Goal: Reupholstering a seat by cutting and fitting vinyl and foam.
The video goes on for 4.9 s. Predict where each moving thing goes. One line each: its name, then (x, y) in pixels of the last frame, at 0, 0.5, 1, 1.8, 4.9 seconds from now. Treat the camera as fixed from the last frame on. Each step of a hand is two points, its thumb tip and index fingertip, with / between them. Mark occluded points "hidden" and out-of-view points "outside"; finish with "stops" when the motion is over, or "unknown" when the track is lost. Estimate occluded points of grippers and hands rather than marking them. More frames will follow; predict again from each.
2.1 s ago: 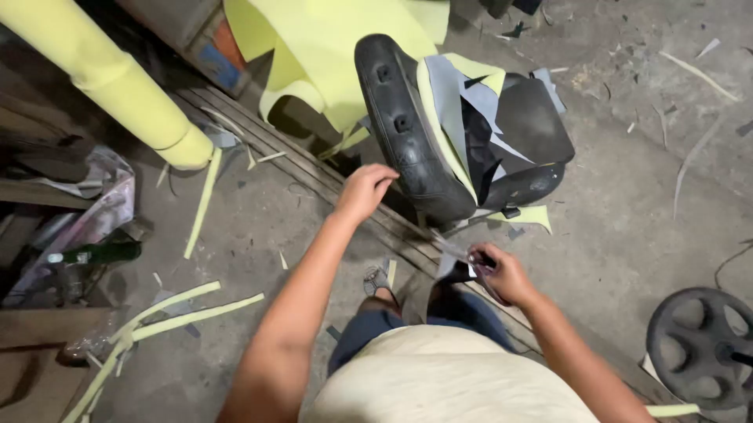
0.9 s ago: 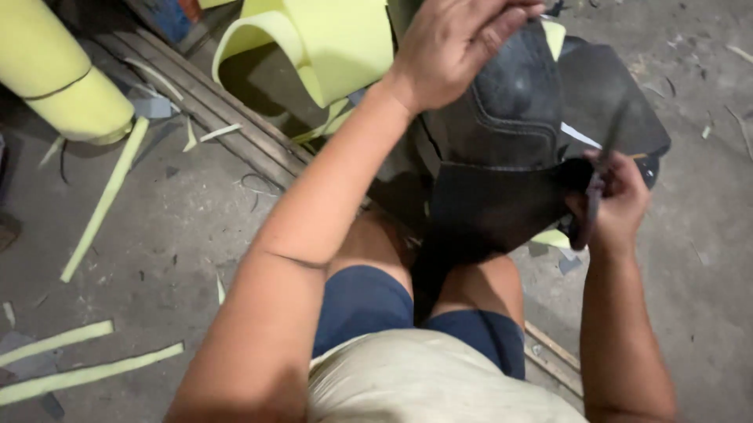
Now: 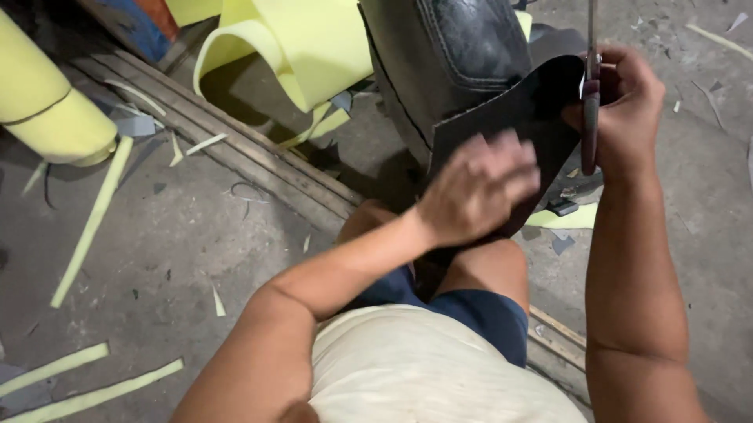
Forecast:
large scissors with maroon handles: (591, 80) (614, 92) (527, 217) (556, 186) (636, 114)
black vinyl piece with grey backing: (506, 135) (507, 167) (475, 131) (485, 124) (528, 150)
left hand: (511, 188)/(537, 176) (518, 149)/(528, 108) (497, 148)/(483, 91) (497, 149)/(490, 95) (459, 188)/(451, 185)
right hand: (569, 111)/(585, 59) (570, 92)/(620, 63) (521, 228)/(531, 213) (538, 201)/(561, 184) (649, 63)/(637, 86)

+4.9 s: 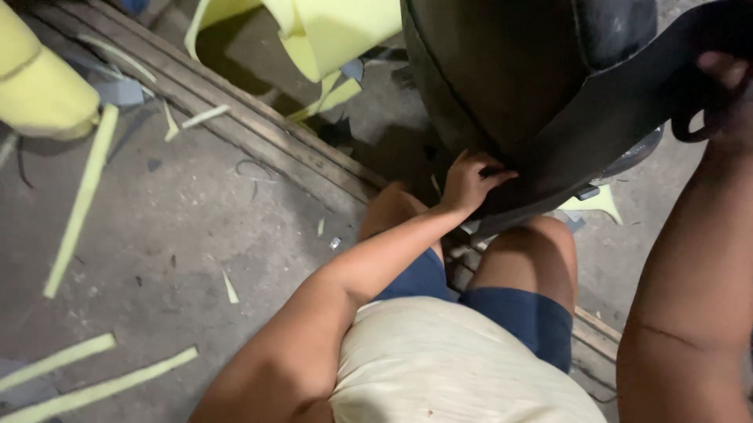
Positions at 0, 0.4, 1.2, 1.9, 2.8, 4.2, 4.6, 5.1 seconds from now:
large scissors with maroon handles: (724, 100) (740, 77) (712, 54) (584, 185) (693, 42) (627, 186) (622, 185) (612, 181)
black vinyl piece with grey backing: (594, 135) (591, 139) (590, 116) (511, 100) (598, 111) (587, 108) (578, 107) (581, 110)
left hand: (511, 174)/(500, 170) (511, 177)/(499, 175) (596, 191)/(601, 189) (563, 177)/(570, 135) (573, 178)/(611, 141) (581, 171)/(602, 120) (577, 169)/(596, 116) (580, 167)/(595, 116)
right hand: (751, 41)/(732, 67) (683, 64)/(743, 8) (678, 67)/(718, 13) (567, 190)/(588, 172) (659, 59)/(662, 28) (611, 213)/(617, 169) (607, 216)/(608, 170) (600, 212)/(601, 168)

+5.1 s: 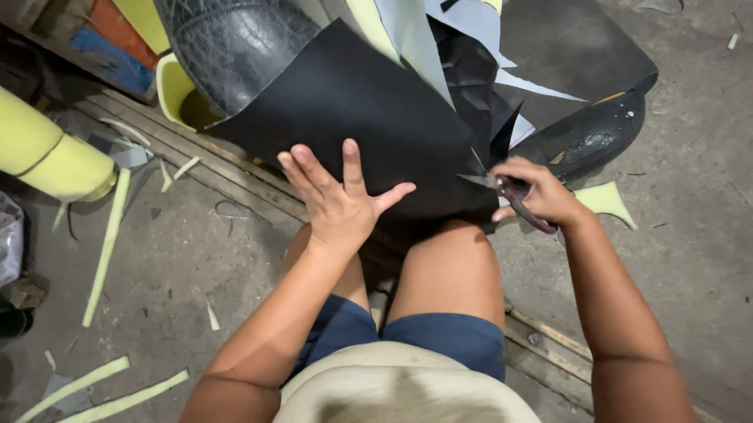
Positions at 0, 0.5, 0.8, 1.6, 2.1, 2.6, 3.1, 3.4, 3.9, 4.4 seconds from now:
large scissors with maroon handles: (504, 188) (494, 180) (489, 179) (471, 163) (460, 148) (466, 140) (463, 164) (445, 136) (438, 124) (442, 108)
black vinyl piece with grey backing: (365, 132) (362, 126) (357, 129) (343, 152) (349, 148) (332, 162) (322, 167) (318, 178) (332, 168) (349, 162)
left hand: (413, 185)/(349, 141) (413, 184)/(352, 140) (412, 182)/(353, 138) (386, 166)/(320, 129) (390, 159)/(326, 126) (364, 173)/(316, 130) (339, 189)/(322, 136) (334, 182)/(318, 138) (344, 173)/(334, 138) (353, 168)/(355, 141)
right hand: (497, 223)/(489, 175) (485, 216)/(480, 166) (479, 211)/(478, 152) (457, 193)/(468, 152) (447, 183)/(459, 141) (446, 165)/(463, 108) (431, 164)/(439, 116) (419, 142)/(428, 98) (426, 122)/(425, 96) (430, 134)/(430, 77)

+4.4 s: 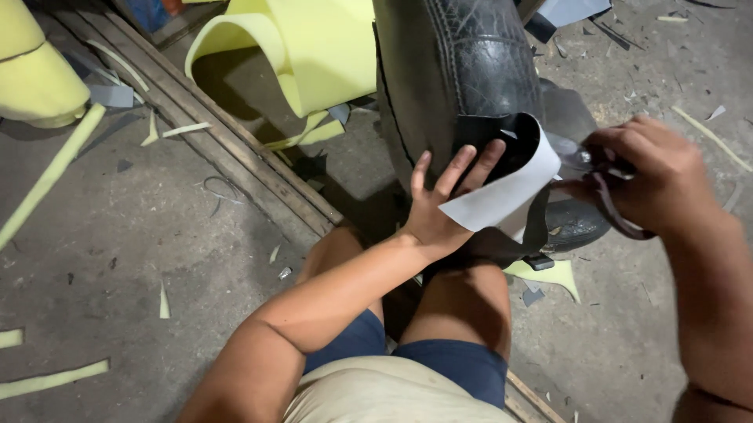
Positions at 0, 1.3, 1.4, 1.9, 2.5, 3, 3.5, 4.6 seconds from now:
large scissors with maroon handles: (591, 165) (555, 170) (551, 166) (605, 235) (539, 250) (554, 245) (547, 263) (548, 262)
black vinyl piece with grey backing: (494, 182) (486, 216) (490, 220) (512, 209) (502, 197) (503, 198) (507, 198) (490, 192)
left hand: (490, 188)/(515, 167) (508, 203)/(497, 159) (512, 202)/(498, 163) (503, 198)/(511, 174) (519, 212)/(498, 179) (512, 219)/(502, 164) (514, 218)/(505, 165) (508, 221)/(496, 167)
right hand: (567, 181)/(592, 139) (537, 191)/(576, 162) (540, 186)/(569, 147) (582, 217)/(624, 209) (526, 241)/(546, 233) (532, 255)/(553, 227) (533, 283)/(537, 248) (536, 274)/(550, 250)

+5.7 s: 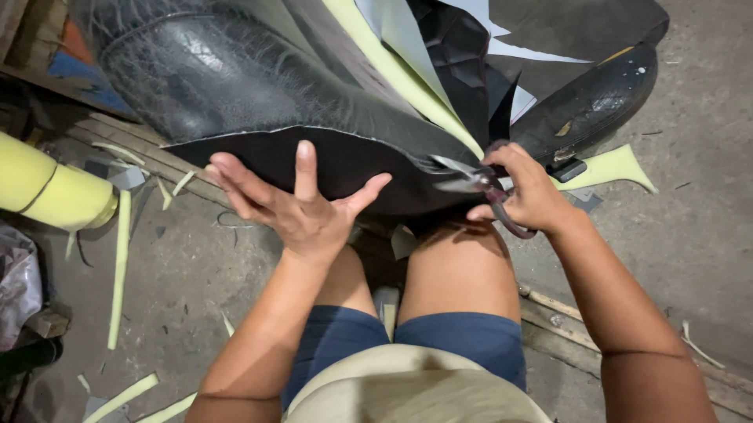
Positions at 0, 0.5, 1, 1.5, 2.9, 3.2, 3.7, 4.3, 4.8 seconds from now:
large scissors with maroon handles: (485, 182) (484, 180) (476, 181) (467, 179) (498, 177) (486, 176) (475, 183) (468, 182) (451, 173)
right hand: (474, 220)/(484, 163) (466, 217)/(479, 166) (458, 216)/(472, 167) (447, 214)/(463, 167) (477, 215)/(494, 161) (466, 213)/(481, 157) (457, 219)/(470, 167) (449, 218)/(465, 168) (433, 217)/(451, 158)

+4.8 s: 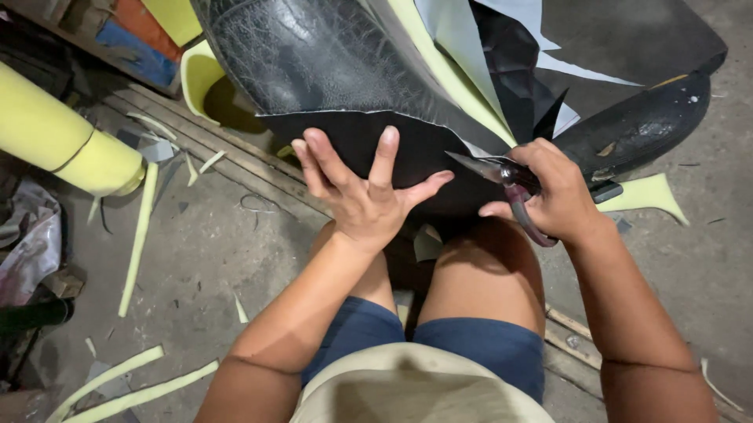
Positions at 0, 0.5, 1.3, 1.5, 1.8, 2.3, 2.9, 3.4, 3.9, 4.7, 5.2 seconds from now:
large scissors with maroon handles: (509, 176) (501, 166) (483, 157) (477, 150) (476, 147) (472, 127) (481, 119) (487, 107) (489, 95) hidden hidden
black vinyl piece with grey backing: (400, 159) (395, 157) (393, 155) (387, 152) (394, 154) (393, 149) (400, 156) (406, 157) (375, 170) (407, 161) (428, 182)
left hand: (455, 178)/(386, 133) (459, 179)/(371, 133) (456, 175)/(380, 133) (452, 173)/(384, 131) (446, 175)/(392, 129) (456, 171)/(400, 128) (458, 176)/(403, 129) (442, 161)/(411, 130) (397, 191)/(385, 142) (426, 141)/(410, 132) (454, 130)/(419, 129)
right hand: (485, 218)/(511, 161) (476, 208)/(504, 152) (459, 201)/(484, 141) (454, 197)/(479, 136) (453, 196)/(477, 127) (449, 184)/(476, 104) (461, 159)/(479, 97) (469, 168)/(489, 79) (452, 149)/(490, 98) unknown

